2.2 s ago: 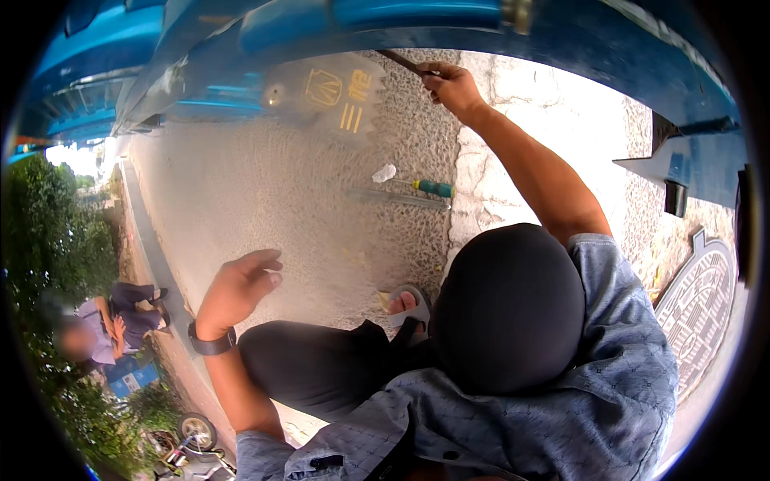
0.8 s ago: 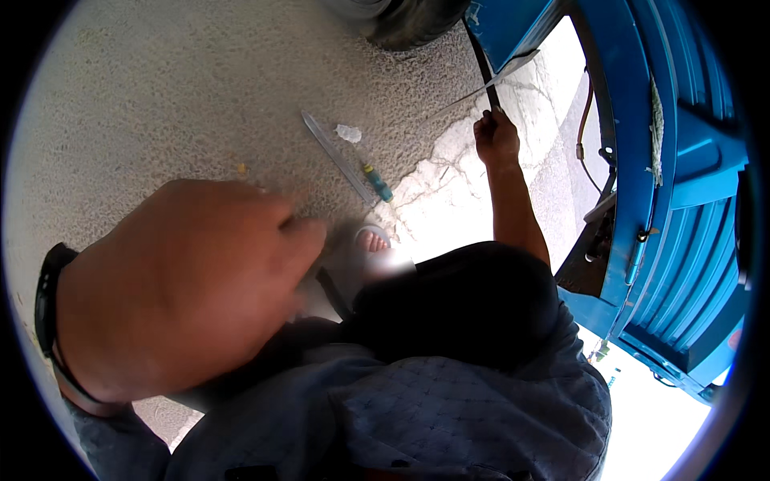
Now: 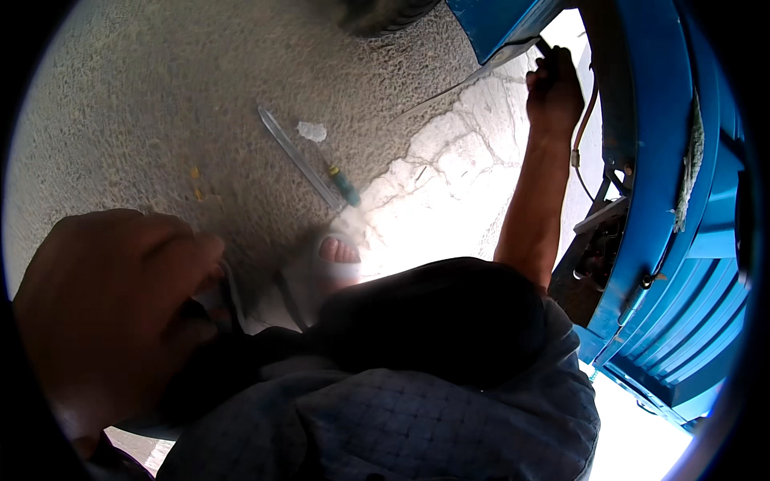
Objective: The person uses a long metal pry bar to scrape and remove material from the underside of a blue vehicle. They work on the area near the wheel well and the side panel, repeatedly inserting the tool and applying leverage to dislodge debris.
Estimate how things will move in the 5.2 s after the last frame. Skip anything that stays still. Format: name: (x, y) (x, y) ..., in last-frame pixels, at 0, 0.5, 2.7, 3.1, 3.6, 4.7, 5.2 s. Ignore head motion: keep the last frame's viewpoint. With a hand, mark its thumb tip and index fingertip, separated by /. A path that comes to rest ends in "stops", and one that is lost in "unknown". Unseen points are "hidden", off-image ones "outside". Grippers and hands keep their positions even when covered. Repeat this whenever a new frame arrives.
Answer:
long dark metal pry bar: (543, 47) (497, 59) (469, 92) (542, 30) (537, 36) (504, 69) (473, 87)
left hand: (195, 324)/(194, 262) (168, 316)/(180, 235) (152, 250)/(151, 188) (150, 245)/(147, 188) (148, 248)/(146, 193) (152, 239)/(149, 188) (152, 238)/(151, 181)
right hand: (558, 56)/(546, 51) (525, 89)/(519, 87) (484, 102)/(472, 91) (554, 50)/(546, 45) (551, 53)/(542, 45) (520, 75)/(505, 62) (490, 90)/(481, 83)

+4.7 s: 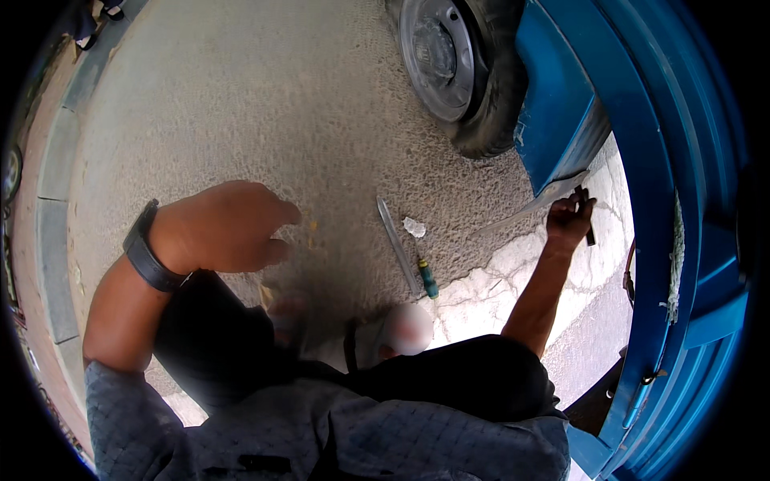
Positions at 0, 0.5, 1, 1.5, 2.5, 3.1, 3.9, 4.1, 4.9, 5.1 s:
long dark metal pry bar: (580, 192) (553, 209) (562, 208) (602, 166) (553, 210) (556, 205) (566, 197) (562, 198) (549, 204) (546, 205)
left hand: (280, 252)/(288, 220) (280, 251)/(292, 217) (279, 259)/(289, 222) (283, 258)/(290, 224) (271, 255)/(281, 219) (269, 255)/(277, 219) (280, 247)/(285, 215) (283, 247)/(287, 217) (304, 227)/(319, 182) (312, 222)/(324, 180)
right hand: (592, 198)/(581, 186) (567, 213)/(559, 205) (576, 205)/(567, 198) (614, 174)/(608, 165) (524, 210)/(528, 194) (562, 219)/(552, 212) (577, 205)/(572, 202) (626, 164)/(616, 163) (619, 189)/(611, 178) (560, 219)/(554, 210)

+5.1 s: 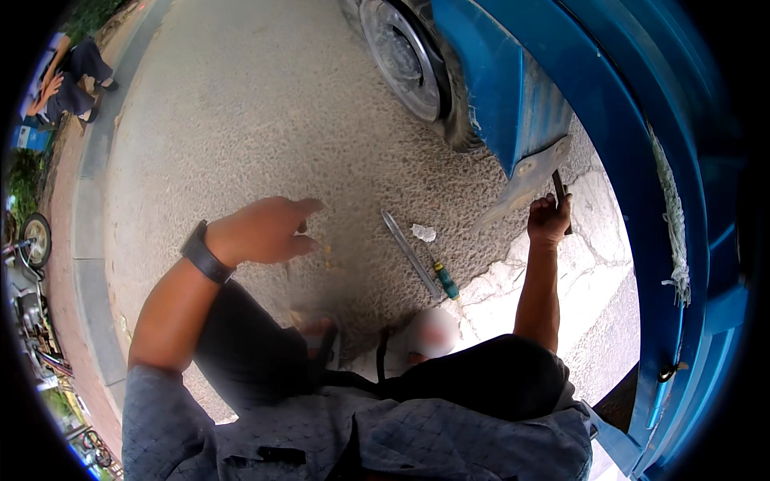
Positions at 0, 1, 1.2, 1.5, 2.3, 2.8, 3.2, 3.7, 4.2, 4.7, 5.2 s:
long dark metal pry bar: (557, 182) (568, 180) (570, 179) (582, 162) (600, 122) (607, 79) (580, 170) (558, 192) (585, 184) (563, 180) (586, 172)
left hand: (309, 247)/(316, 206) (299, 255)/(305, 223) (296, 257)/(304, 223) (291, 258)/(300, 222) (295, 264)/(303, 227) (291, 262)/(300, 226) (286, 262)/(296, 226) (284, 265)/(295, 229) (281, 263)/(291, 228) (274, 265)/(285, 229) (275, 270)/(286, 233)
right hand: (574, 193)/(566, 184) (623, 117)/(616, 109) (579, 181)/(570, 170) (585, 154)/(569, 149) (597, 130)/(600, 120) (615, 92)/(617, 82) (586, 165)/(575, 152) (570, 179)/(558, 164) (581, 154)/(572, 142) (568, 197)/(564, 184) (580, 151)/(570, 139)

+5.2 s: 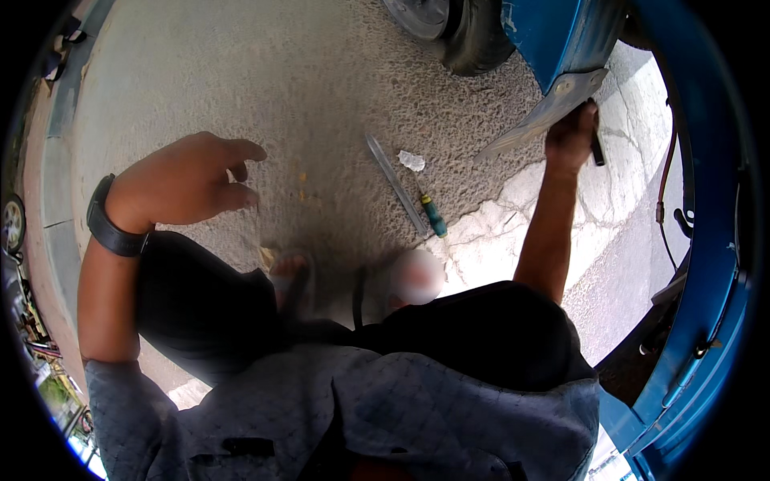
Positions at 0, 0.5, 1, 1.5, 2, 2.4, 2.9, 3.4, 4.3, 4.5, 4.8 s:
long dark metal pry bar: (594, 127) (646, 82) (582, 136) (605, 97) (572, 133) (618, 119) (631, 64) (616, 99) (613, 96) (564, 139) (624, 55)
right hand: (593, 105)/(582, 91) (633, 56)/(613, 49) (583, 115)/(568, 97) (615, 101)/(605, 88) (588, 139)/(579, 124) (615, 111)/(609, 100) (629, 70)/(624, 58) (628, 101)/(613, 86) (621, 109)/(612, 94) (581, 146)/(572, 131) (640, 73)/(628, 58)

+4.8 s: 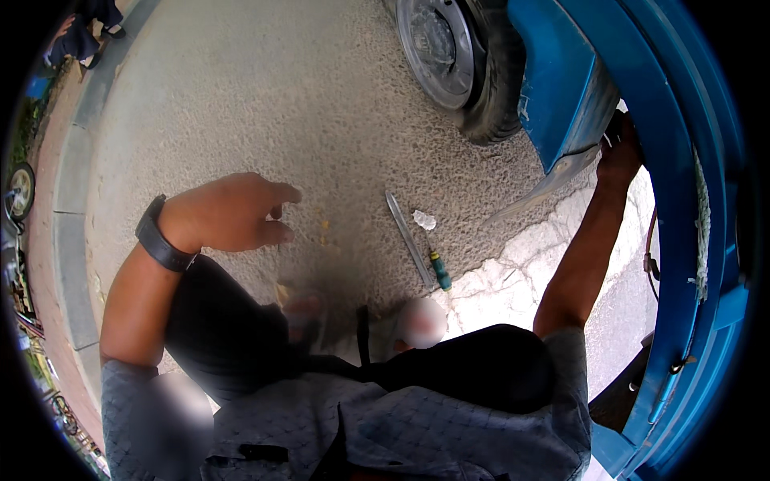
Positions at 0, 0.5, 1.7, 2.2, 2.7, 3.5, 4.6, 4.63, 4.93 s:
long dark metal pry bar: (618, 118) (602, 159) (572, 191) (572, 186) (551, 161) (574, 191) (576, 187) (565, 197) (619, 158)
right hand: (631, 133)/(622, 120) (612, 163)/(605, 150) (577, 186)/(564, 169) (580, 197)/(577, 183) (577, 200)/(572, 185) (586, 194)/(577, 178) (588, 185)/(579, 171) (579, 196)/(571, 184) (621, 148)/(613, 136)

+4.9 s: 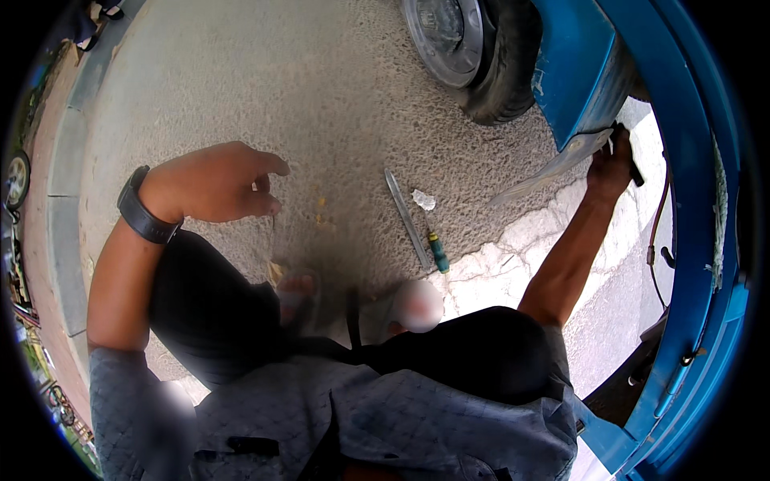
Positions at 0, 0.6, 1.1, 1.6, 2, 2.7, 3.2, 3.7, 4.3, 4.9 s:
long dark metal pry bar: (622, 147) (601, 159) (559, 157) (582, 167) (633, 119) (640, 122) (606, 160) (561, 179) (551, 145) (591, 165)
right hand: (624, 136)/(616, 125) (610, 159)/(603, 147) (576, 190)/(569, 177) (597, 176)/(590, 161) (634, 118)/(627, 110) (639, 118)/(627, 110) (612, 156)/(603, 145) (573, 190)/(568, 176) (563, 192)/(559, 178) (603, 184)/(601, 173)

